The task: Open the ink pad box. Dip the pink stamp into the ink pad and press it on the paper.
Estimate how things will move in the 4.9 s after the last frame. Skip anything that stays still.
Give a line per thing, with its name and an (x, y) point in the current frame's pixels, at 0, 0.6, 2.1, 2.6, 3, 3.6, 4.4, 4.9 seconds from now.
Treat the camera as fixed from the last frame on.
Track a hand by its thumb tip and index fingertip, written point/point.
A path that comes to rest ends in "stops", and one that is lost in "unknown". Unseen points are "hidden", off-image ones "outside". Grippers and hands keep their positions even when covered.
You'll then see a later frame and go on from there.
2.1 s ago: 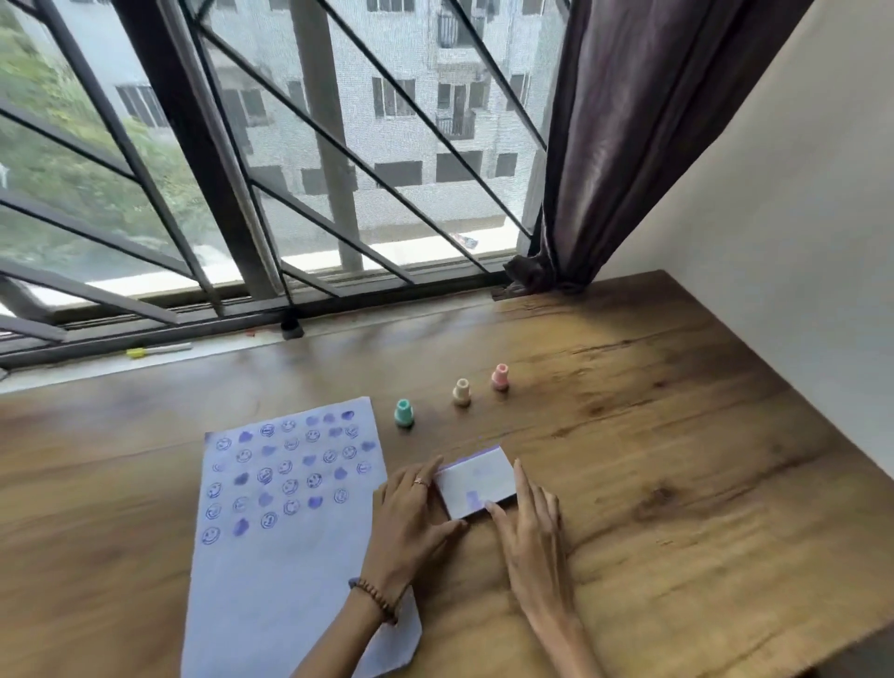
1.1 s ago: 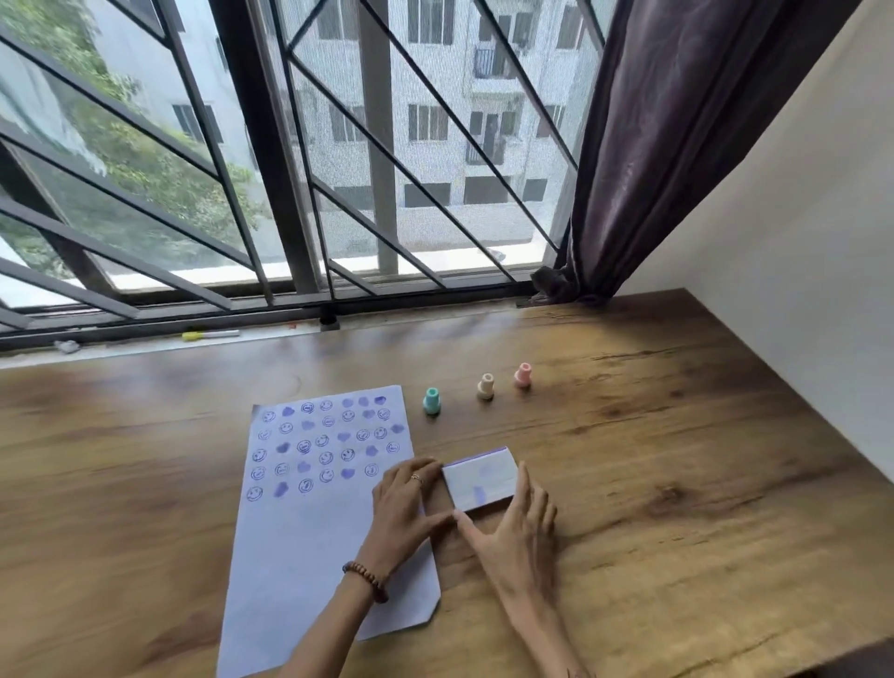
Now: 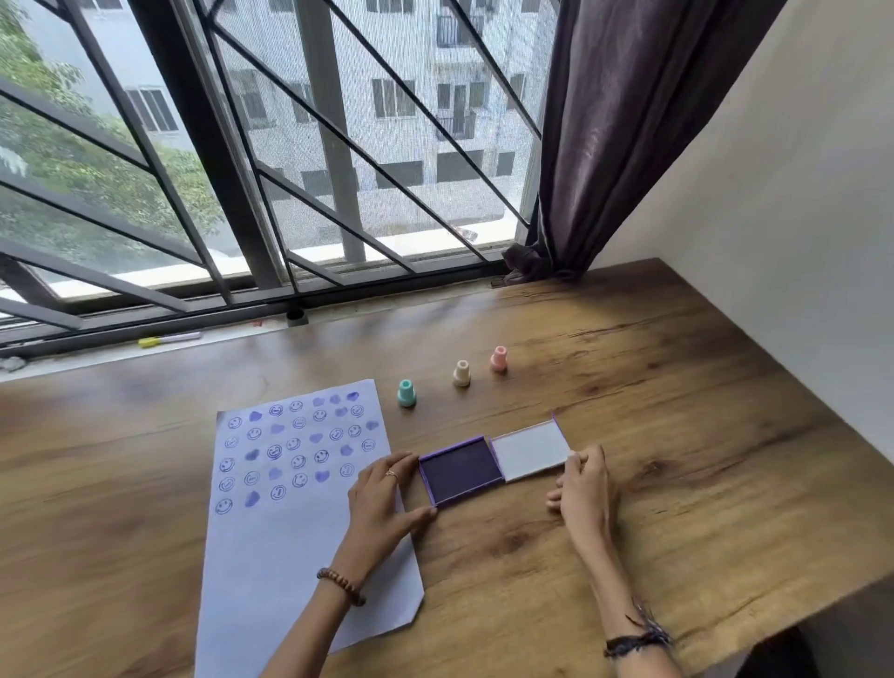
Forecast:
purple ink pad box with white lid: (467, 470) (459, 474) (459, 474) (459, 474) (458, 463) (437, 466) (461, 472) (461, 472)
pink stamp: (499, 359) (499, 359) (465, 438) (465, 459) (437, 483) (434, 482) (356, 463) (347, 461)
yellow smiley stamp cap: hidden hidden (427, 432) (407, 443) stops
left hand: (435, 502)/(416, 448) (497, 397)/(489, 358) (435, 431)/(433, 432) (413, 456)/(404, 424) (435, 506)/(420, 448) (434, 504)/(423, 444) (323, 523)/(283, 455) (315, 517)/(292, 463)
right hand: (578, 457)/(570, 465) (526, 385)/(527, 384) (482, 425)/(460, 444) (474, 453)/(468, 452) (435, 474)/(433, 476) (438, 469)/(436, 480) (364, 454)/(367, 453) (379, 453)/(368, 464)

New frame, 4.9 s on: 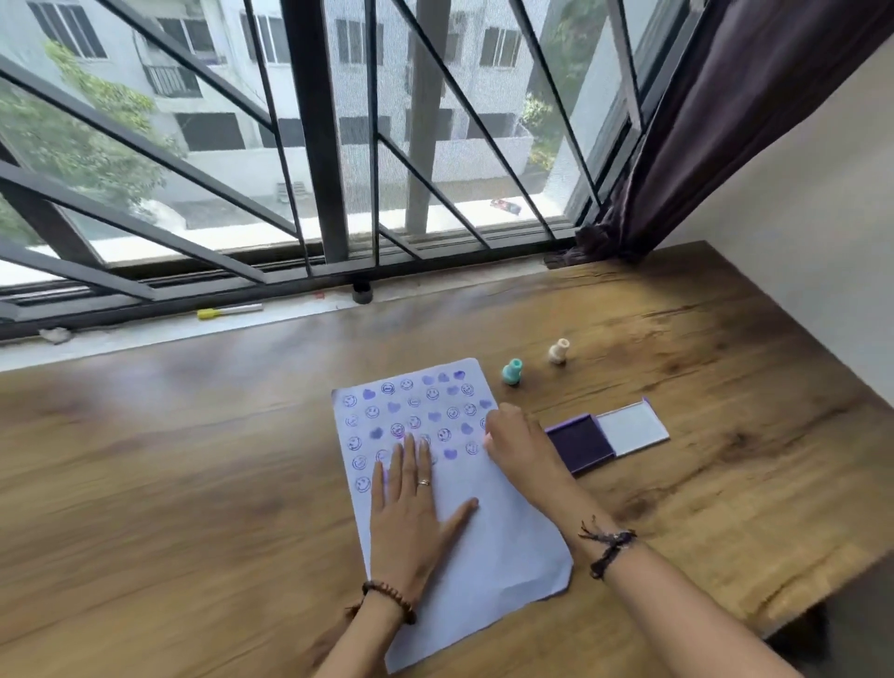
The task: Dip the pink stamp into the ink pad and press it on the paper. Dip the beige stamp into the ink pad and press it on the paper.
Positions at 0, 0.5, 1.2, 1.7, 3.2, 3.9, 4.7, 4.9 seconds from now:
pink stamp: (489, 439) (562, 404) (573, 414) (561, 412) (603, 339) stops
beige stamp: (559, 351) (559, 351) (559, 351) (559, 351) (559, 351) (571, 359) (586, 431) (583, 431)
yellow smiley stamp cap: (522, 420) (522, 420) (523, 422) (545, 414) hidden hidden hidden hidden
left hand: (472, 493)/(420, 441) (463, 478)/(417, 425) (531, 419)/(530, 418) (548, 414)/(555, 408) (611, 359)/(614, 346) (552, 373)/(567, 360) (572, 433)/(571, 411) (570, 438)/(581, 426)
right hand: (504, 429)/(506, 441) (559, 404)/(557, 402) (574, 409)/(568, 409) (560, 418)/(558, 404) (605, 338)/(606, 335) (568, 366)/(573, 355) (593, 427)/(589, 439) (592, 428)/(596, 450)

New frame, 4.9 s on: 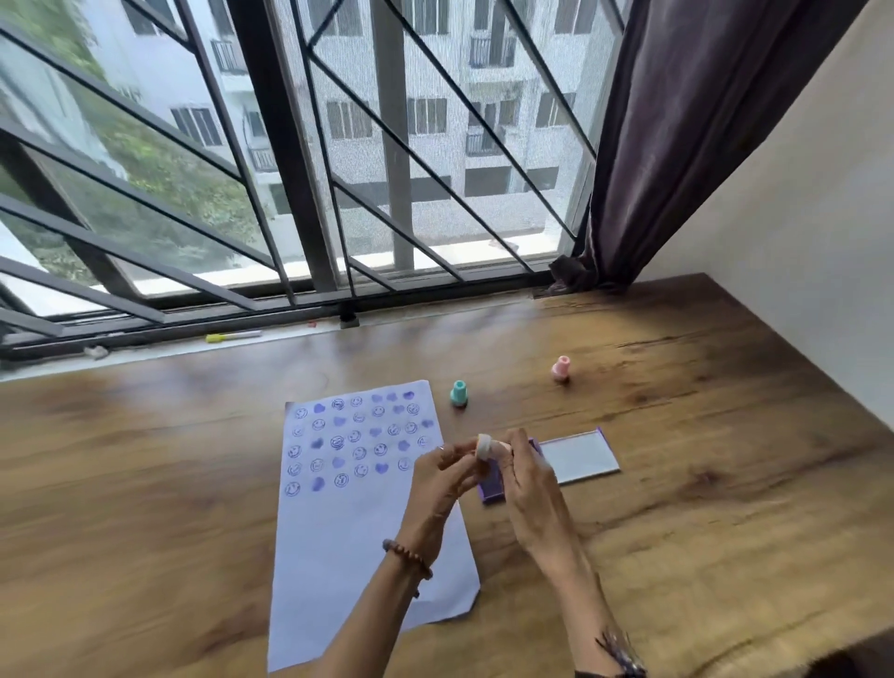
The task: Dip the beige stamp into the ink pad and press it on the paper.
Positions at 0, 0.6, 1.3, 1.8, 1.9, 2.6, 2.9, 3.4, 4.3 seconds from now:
beige stamp: (492, 447) (507, 454) (523, 455) (490, 463) (487, 463) (483, 450) (408, 471) (270, 510) (264, 502)
orange and yellow stamp cap: (481, 447) (490, 441) (466, 446) stops
left hand: (480, 454)/(494, 444) (492, 447)/(495, 435) (482, 462)/(475, 432) (496, 505)/(482, 441) (496, 504)/(482, 442) (450, 472)/(418, 406) (306, 495)/(303, 452) (288, 545)/(287, 468) (288, 545)/(287, 468)
right hand: (498, 444)/(496, 465) (514, 443)/(495, 468) (532, 455)/(526, 450) (492, 459)/(486, 451) (490, 459)/(484, 451) (480, 453)/(493, 461) (410, 469)/(407, 473) (284, 503)/(289, 510) (281, 495)/(293, 493)

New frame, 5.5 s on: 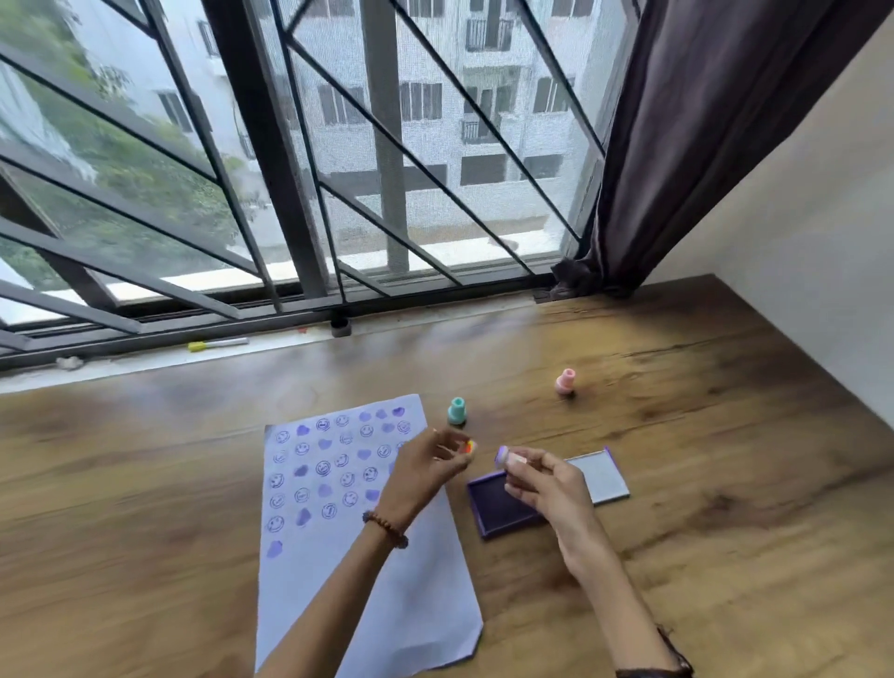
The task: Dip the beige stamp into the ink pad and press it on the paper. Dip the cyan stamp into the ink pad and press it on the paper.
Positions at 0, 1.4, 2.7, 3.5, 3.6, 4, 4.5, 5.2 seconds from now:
purple ink pad box with white lid: (503, 505) (503, 505) (503, 505) (505, 486) (507, 486) (492, 488) (504, 498) (504, 498)
beige stamp: (510, 459) (527, 407) (522, 391) stops
cyan stamp: (457, 410) (457, 410) (484, 442) (501, 501) (498, 505) (493, 501) (392, 536) (295, 537)
left hand: (469, 452)/(471, 443) (518, 421)/(520, 416) (470, 444)/(478, 431) (493, 534)/(474, 464) (490, 528)/(473, 466) (489, 526)/(475, 466) (351, 552)/(329, 488) (284, 594)/(271, 507)
right hand: (507, 459)/(503, 452) (522, 421)/(525, 407) (483, 441)/(476, 436) (500, 505)/(497, 488) (497, 503)/(493, 486) (497, 494)/(489, 484) (381, 538)/(387, 526) (296, 530)/(305, 510)

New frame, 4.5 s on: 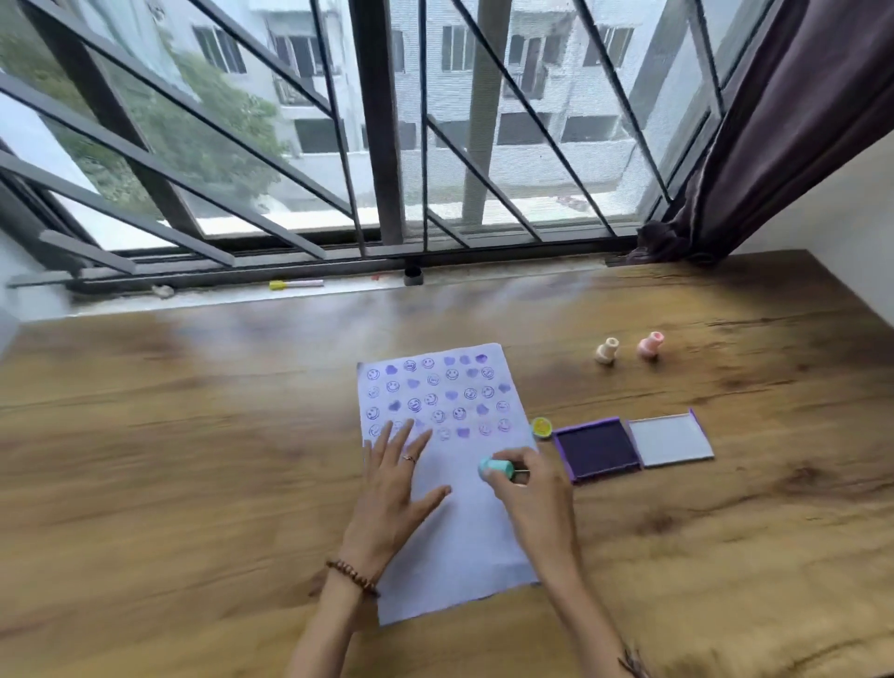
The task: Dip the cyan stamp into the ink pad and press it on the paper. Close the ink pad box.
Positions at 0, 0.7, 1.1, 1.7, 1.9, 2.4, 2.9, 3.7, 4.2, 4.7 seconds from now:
cyan stamp: (496, 470) (403, 463) (404, 465) (586, 433) (615, 429) (586, 404) (565, 405) (543, 359) stops
green-rimmed yellow stamp cap: (541, 426) (541, 426) (541, 426) (541, 426) (545, 426) (568, 406) (550, 407) hidden hidden hidden
left hand: (449, 482)/(427, 423) (389, 511)/(372, 435) (388, 512)/(371, 436) (508, 444)/(519, 416) (540, 423)/(554, 407) (567, 407)/(576, 399) (556, 411)/(559, 398) (536, 362)/(531, 352) (588, 457)/(550, 415) (577, 481)/(555, 426)
right hand: (484, 471)/(489, 461) (399, 457)/(404, 441) (399, 459)/(403, 453) (587, 430)/(586, 433) (612, 428)/(621, 424) (584, 414)/(590, 395) (566, 400)/(559, 397) (550, 367)/(548, 352) (670, 432)/(672, 421) (696, 437)/(709, 425)

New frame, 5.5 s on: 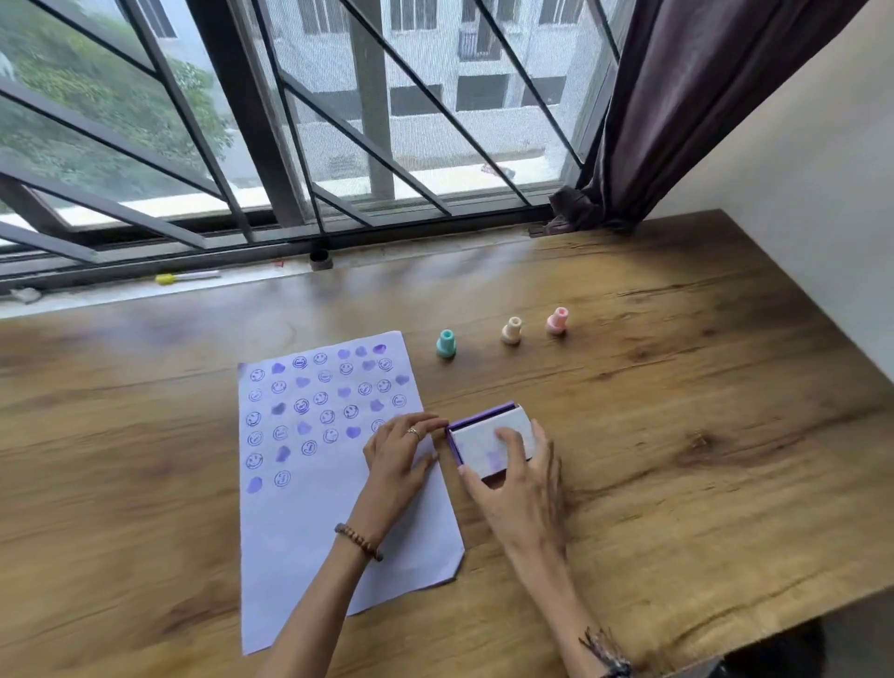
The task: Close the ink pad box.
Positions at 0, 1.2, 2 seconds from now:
purple ink pad box with white lid: (490, 440) (500, 433) (603, 375)
left hand: (430, 446)/(443, 417) (473, 479)/(476, 452) (576, 420)/(587, 388)
right hand: (462, 468)/(496, 429) (528, 443)/(539, 423) (627, 391)/(628, 372)

